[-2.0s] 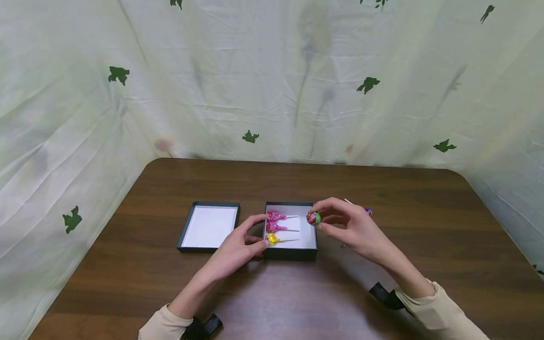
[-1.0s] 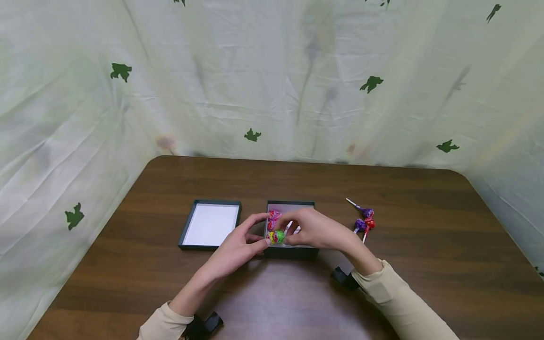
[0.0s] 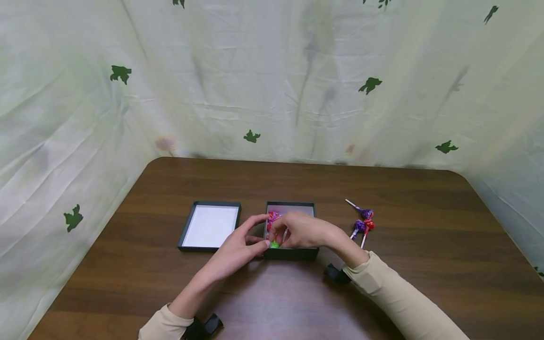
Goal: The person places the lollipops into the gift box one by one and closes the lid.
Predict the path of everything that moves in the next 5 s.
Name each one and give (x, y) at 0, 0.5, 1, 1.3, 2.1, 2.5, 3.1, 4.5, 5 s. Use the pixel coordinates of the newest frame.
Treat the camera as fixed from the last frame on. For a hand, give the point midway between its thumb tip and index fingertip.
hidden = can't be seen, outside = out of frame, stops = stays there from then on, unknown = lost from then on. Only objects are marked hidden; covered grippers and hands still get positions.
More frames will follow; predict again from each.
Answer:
right hand: (269, 246) (268, 246) (268, 245) (268, 241) (302, 233) (331, 226) (350, 217) (359, 218) (358, 218)

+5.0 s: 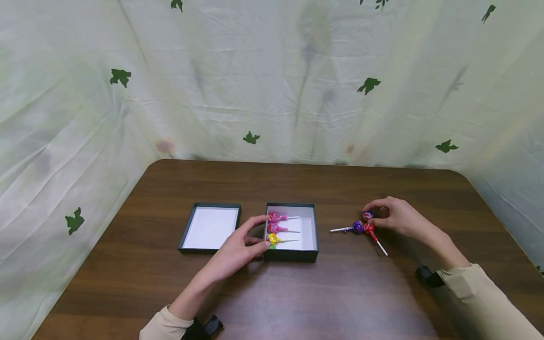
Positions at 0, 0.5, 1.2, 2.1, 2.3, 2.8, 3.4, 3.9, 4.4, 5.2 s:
purple lollipop: (367, 216) (363, 216) (342, 216) (307, 211) (296, 215) (286, 220) (284, 222) (284, 223) stops
right hand: (358, 218) (352, 217) (331, 218) (297, 216) (287, 218) (277, 222) stops

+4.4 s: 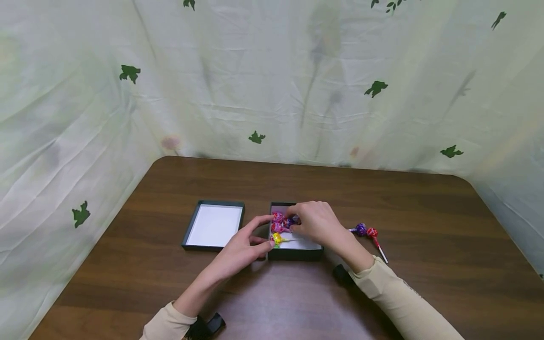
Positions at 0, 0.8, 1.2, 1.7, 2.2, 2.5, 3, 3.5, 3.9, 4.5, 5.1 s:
purple lollipop: (360, 230) (360, 230) (360, 230) (360, 230) (360, 230) (361, 229) (363, 227) (374, 217) (372, 213) (360, 216) (339, 215)
right hand: (280, 223) (280, 222) (292, 217) (328, 215) (349, 228) (350, 229) (353, 229) (364, 220) (360, 217) (347, 218) (326, 218)

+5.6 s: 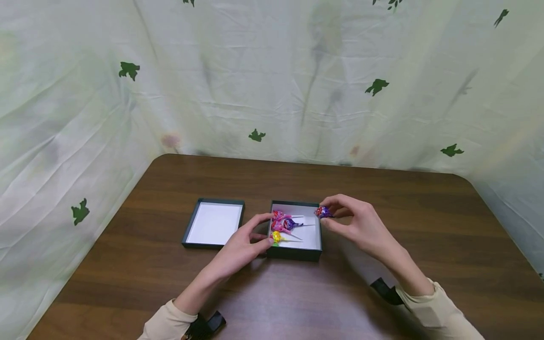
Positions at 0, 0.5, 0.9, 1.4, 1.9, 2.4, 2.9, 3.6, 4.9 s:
purple lollipop: (324, 212) (304, 211) (292, 221) (291, 227) (289, 234) stops
right hand: (313, 216) (294, 214) (283, 223) (282, 229) (281, 235) (281, 233) (283, 226) (316, 215) (362, 229)

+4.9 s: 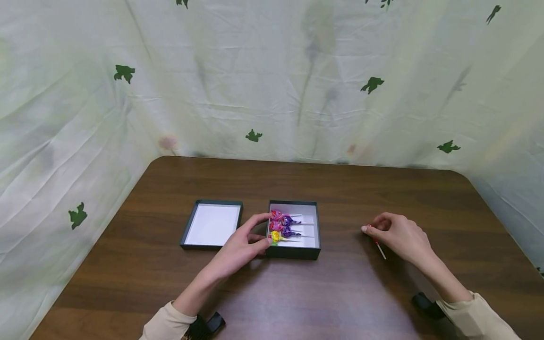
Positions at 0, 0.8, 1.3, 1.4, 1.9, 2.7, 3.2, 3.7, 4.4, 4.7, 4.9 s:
red lollipop: (371, 230) (371, 226) (365, 219) (364, 217) (350, 213) (303, 224) (292, 237) (287, 241) stops
right hand: (359, 228) (357, 229) (352, 220) (352, 218) (340, 214) (294, 225) (283, 240) (280, 243) (279, 244) (281, 239) (285, 236)

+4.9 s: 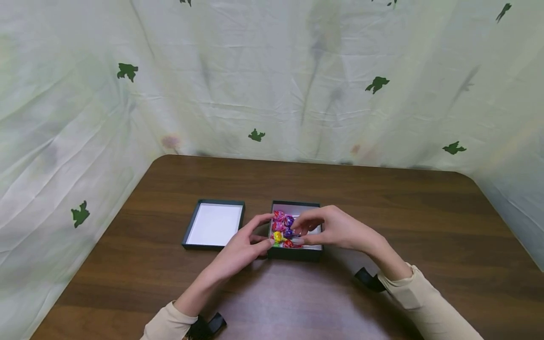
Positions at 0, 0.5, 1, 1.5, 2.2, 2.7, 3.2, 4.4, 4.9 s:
dark green box lid with white lining: (214, 224) (214, 224) (214, 224) (213, 225) (207, 228) (198, 226) (209, 217) (290, 216) (307, 197)
left hand: (266, 228) (248, 214) (198, 212) (180, 220) (176, 226) (165, 224) (172, 215) (252, 216) (265, 199)
right hand: (287, 237) (279, 233) (229, 236) (223, 237) (221, 240) (215, 240) (234, 226) (313, 214) (332, 198)

